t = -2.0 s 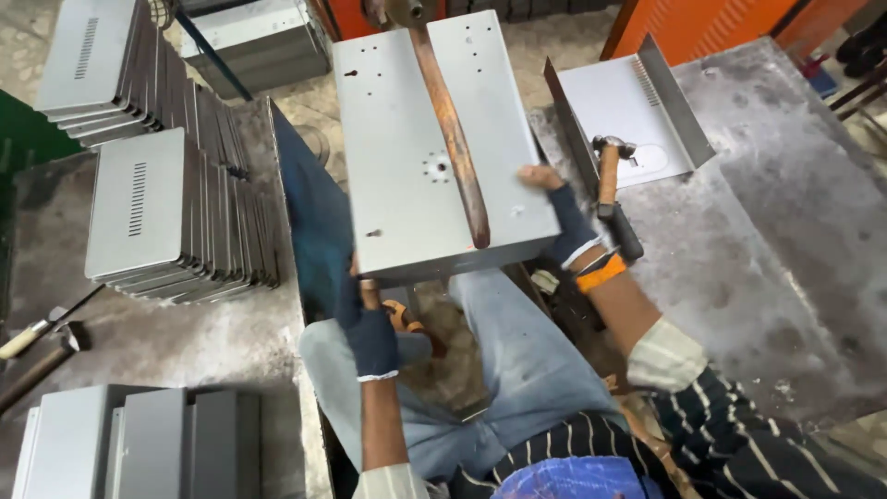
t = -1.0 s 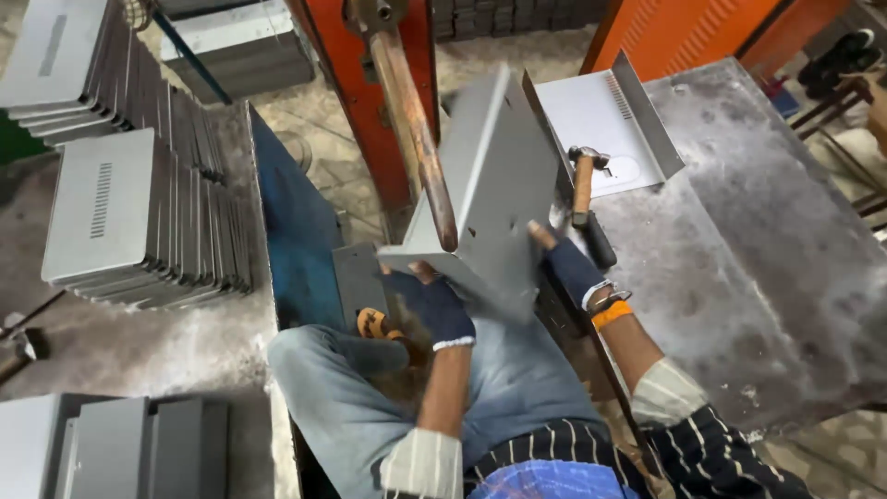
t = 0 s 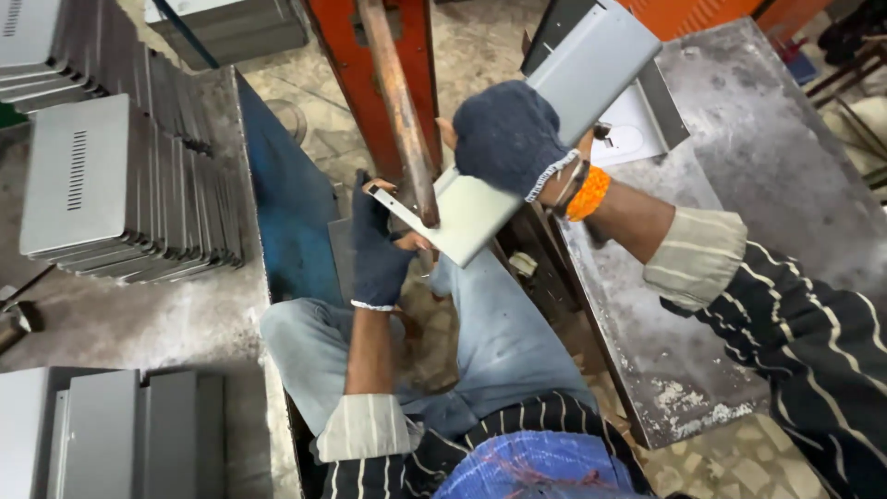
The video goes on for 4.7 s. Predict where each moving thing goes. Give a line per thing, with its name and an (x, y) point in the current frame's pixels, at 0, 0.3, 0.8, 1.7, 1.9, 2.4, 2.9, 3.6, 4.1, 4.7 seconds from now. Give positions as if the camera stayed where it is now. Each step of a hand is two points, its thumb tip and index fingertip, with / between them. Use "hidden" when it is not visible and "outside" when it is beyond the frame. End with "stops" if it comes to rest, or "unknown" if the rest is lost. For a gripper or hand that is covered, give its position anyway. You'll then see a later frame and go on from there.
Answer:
grey sheet-metal box with vented ends: (534, 139) (538, 148) (537, 148) (539, 141) (525, 134) (523, 155) (408, 329) (426, 301) (420, 274) (436, 278)
ball-peen hammer with wooden handle: (593, 140) (593, 140) (593, 140) (593, 140) (593, 140) (593, 140) (593, 140) (603, 142) (697, 322) (644, 326)
left hand: (434, 240)/(384, 182) (434, 245)/(402, 185) (433, 244)/(403, 190) (426, 227)/(398, 182) (418, 218)/(391, 180) (343, 212)/(399, 190) (368, 270)/(407, 240) (314, 291)/(345, 272) (406, 292)/(420, 283) (385, 310)/(395, 306)
right hand: (451, 140)/(477, 146) (457, 156)/(485, 169) (459, 156)/(496, 167) (458, 147)/(487, 160) (444, 132)/(478, 148) (449, 157)/(476, 170) (512, 243)/(499, 217) (597, 168)/(599, 169) (668, 318)/(675, 272) (613, 335)/(609, 307)

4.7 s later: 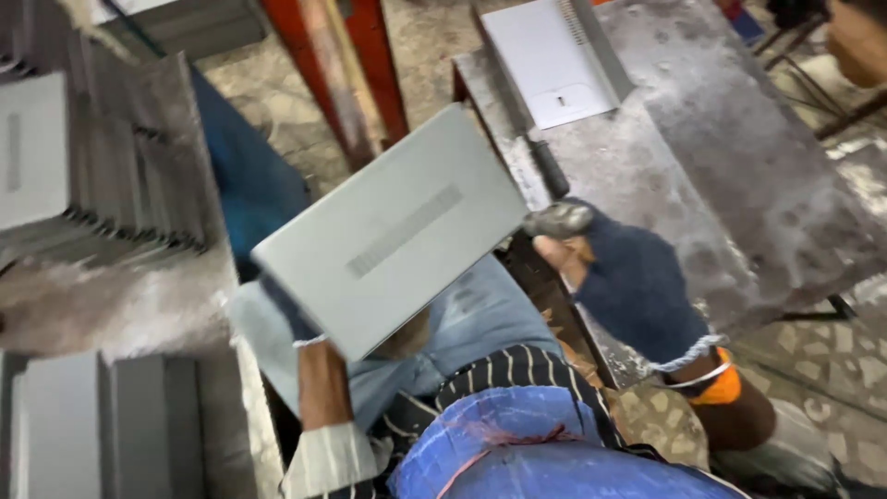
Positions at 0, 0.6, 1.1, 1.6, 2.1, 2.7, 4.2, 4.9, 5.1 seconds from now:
grey sheet-metal box with vented ends: (395, 233) (422, 202) (457, 196) (345, 182) (184, 62) (161, 17) (210, 33) (211, 62) (221, 78)
ball-peen hammer with wooden handle: (571, 238) (452, 370) (526, 301) (542, 110) stops
left hand: (344, 266)/(355, 264) (312, 280)/(325, 286) (334, 237)/(346, 253) (361, 198)/(351, 234) (318, 110)/(303, 130) (312, 105)/(296, 126) (322, 84)/(304, 103) (331, 100)/(317, 114) (337, 102)/(316, 121)
right hand: (546, 252)/(544, 228) (443, 382)/(418, 347) (505, 303)/(493, 255) (535, 137)/(548, 119) (404, 183)/(405, 101) (386, 163)/(396, 111) (407, 96)/(399, 70) (412, 122)/(407, 109) (419, 121)/(408, 102)

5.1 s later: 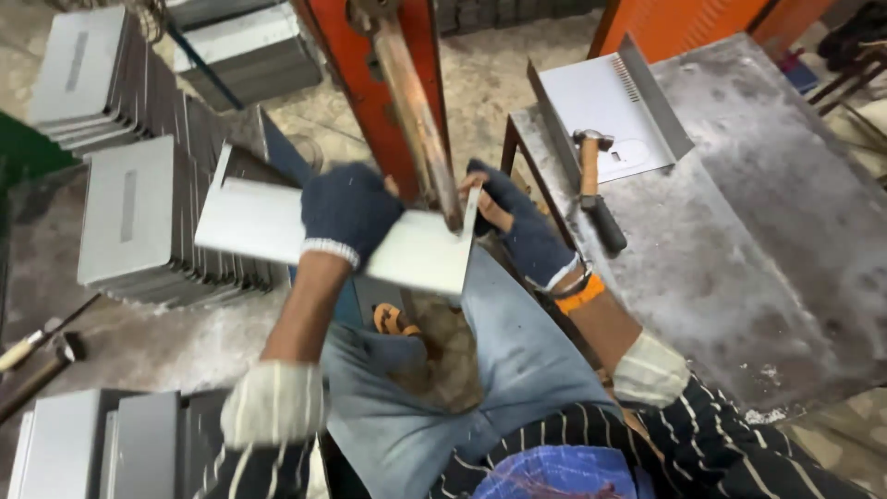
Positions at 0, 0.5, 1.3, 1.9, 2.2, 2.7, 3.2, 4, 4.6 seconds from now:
grey sheet-metal box with vented ends: (337, 225) (503, 354) (793, 185) (719, 199) stops
grey folded sheet-metal chassis with holes: (62, 448) (62, 448) (62, 448) (62, 448) (62, 448) outside outside (511, 188) (493, 189)
small grey vented metal panel: (129, 208) (129, 208) (129, 208) (129, 208) (129, 208) (129, 208) (129, 208) (129, 208) (101, 202)
left hand: (399, 179)/(378, 196) (550, 298)/(521, 324) (602, 285)/(607, 260) (416, 317)/(417, 287) (186, 405)/(48, 415) (160, 432)/(51, 462) (238, 361)/(164, 331) (477, 298)/(478, 288) (175, 222)/(119, 201)
right hand: (477, 198)/(465, 177) (615, 222)/(603, 271) (686, 194)/(698, 184) (470, 321)/(464, 313) (368, 426)/(355, 410) (318, 420)/(299, 400) (244, 390)/(237, 276) (511, 293)/(494, 283) (492, 288)/(482, 285)

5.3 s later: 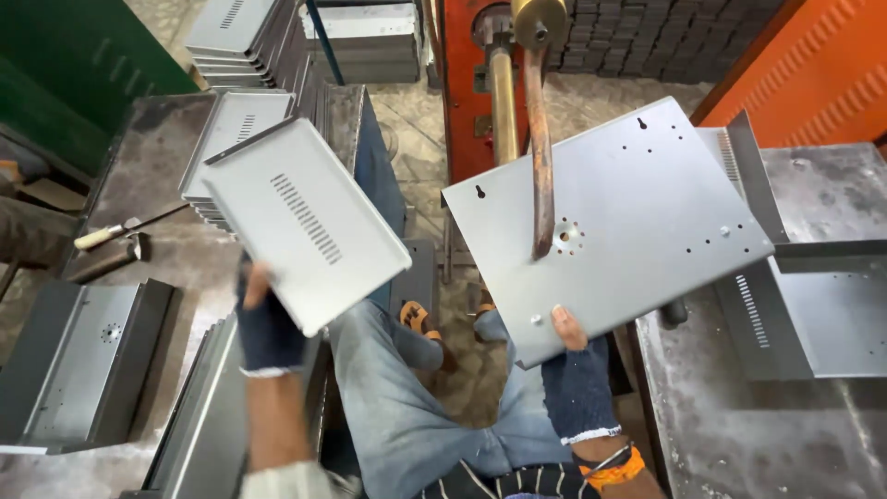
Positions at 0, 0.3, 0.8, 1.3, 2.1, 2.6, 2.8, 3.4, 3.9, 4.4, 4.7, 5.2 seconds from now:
grey folded sheet-metal chassis with holes: (607, 225) (605, 229) (599, 227) (594, 224) (621, 195) (623, 152) (626, 143) (623, 141) (624, 152) (613, 170) (600, 187) (614, 160)
small grey vented metal panel: (305, 222) (408, 318) (423, 304) (464, 282) (492, 244) (499, 190) (497, 190) (494, 180) (496, 202) (517, 263) (554, 291) (577, 275)
left hand: (261, 268)/(269, 227) (362, 291)/(376, 272) (428, 301)/(450, 309) (447, 277)/(477, 291) (522, 300)/(470, 228) (543, 297)/(481, 197) (547, 293)/(482, 193) (541, 278)/(480, 180) (542, 298)/(480, 195) (494, 262)/(436, 201) (474, 247)/(483, 210) (499, 246)/(510, 233)
right hand: (556, 351)/(551, 316) (554, 352)/(554, 315) (557, 351)/(551, 318) (557, 350)/(552, 313) (560, 330)/(559, 293) (566, 264)/(564, 238) (569, 256)/(565, 230) (569, 231)/(563, 221) (579, 238)/(565, 229) (619, 260)/(606, 245) (658, 250)/(640, 245) (686, 233)/(666, 227)

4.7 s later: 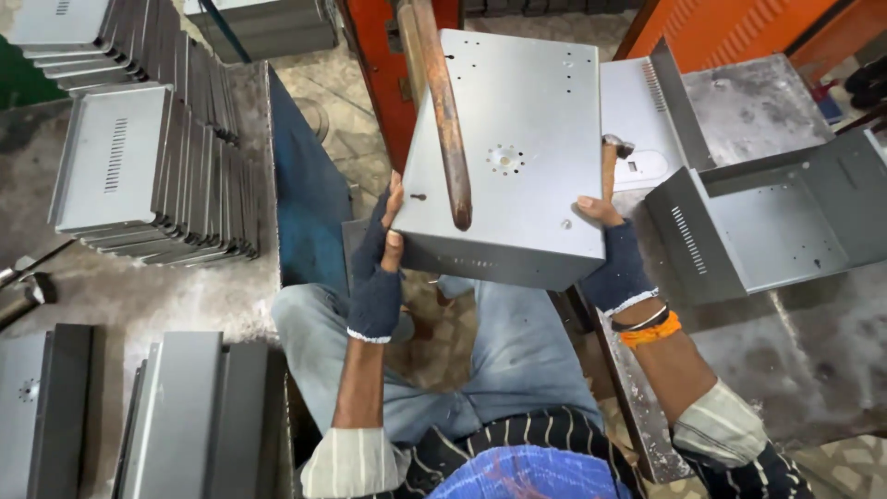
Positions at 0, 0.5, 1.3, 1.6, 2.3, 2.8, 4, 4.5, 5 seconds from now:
grey folded sheet-metal chassis with holes: (510, 150) (524, 119) (535, 109) (518, 90) (509, 113) (460, 120) (526, 188) (575, 149) (593, 157)
small grey vented metal panel: (482, 263) (506, 245) (528, 237) (543, 214) (514, 239) (460, 252) (450, 219) (459, 230) (467, 240)
left hand: (398, 232)/(404, 190) (426, 225)/(437, 208) (437, 224)/(445, 205) (454, 231)/(450, 191) (429, 240)/(412, 210) (375, 253)/(373, 234) (463, 193)/(424, 142) (481, 234)/(439, 177) (480, 246)/(448, 183)
right hand: (586, 201)/(570, 198) (612, 177)/(594, 175) (622, 178)/(600, 174) (621, 132)/(596, 132) (595, 160)/(581, 145) (543, 183)/(531, 168) (490, 140)/(516, 158) (503, 135)/(540, 163) (508, 156)/(543, 171)

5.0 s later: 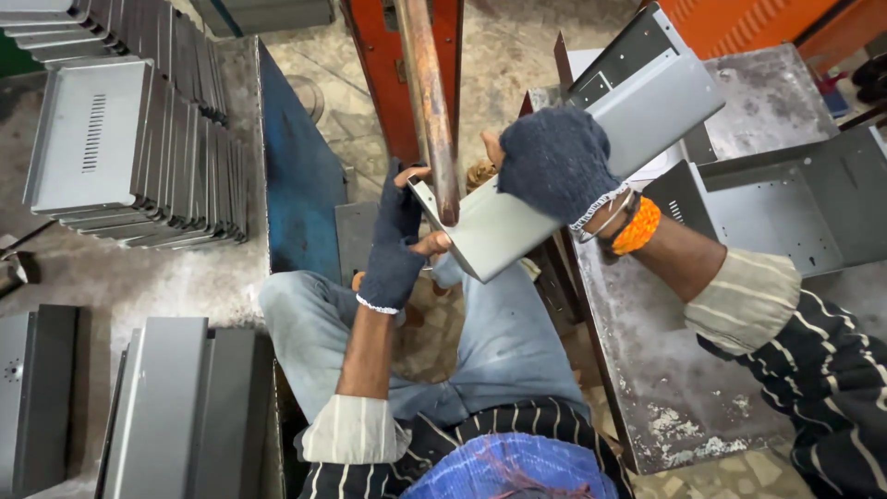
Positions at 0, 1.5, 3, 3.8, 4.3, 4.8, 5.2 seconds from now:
grey folded sheet-metal chassis with holes: (575, 150) (541, 142) (310, 174) (312, 168) (313, 159) (330, 145) (331, 151)
small grey vented metal panel: (443, 233) (429, 225) (471, 216) (465, 204) (462, 186) (473, 182) (472, 194)
left hand: (456, 240)/(425, 173) (361, 199)/(408, 163) (401, 143)/(377, 160) (399, 146)/(374, 164) (395, 148)/(377, 147) (410, 125)/(396, 127) (406, 153)/(394, 148)
right hand: (488, 147)/(525, 163) (469, 152)/(497, 154) (463, 238)/(475, 162) (455, 226)/(471, 162) (458, 177)/(461, 136) (484, 159)/(484, 126) (473, 187)/(472, 170)

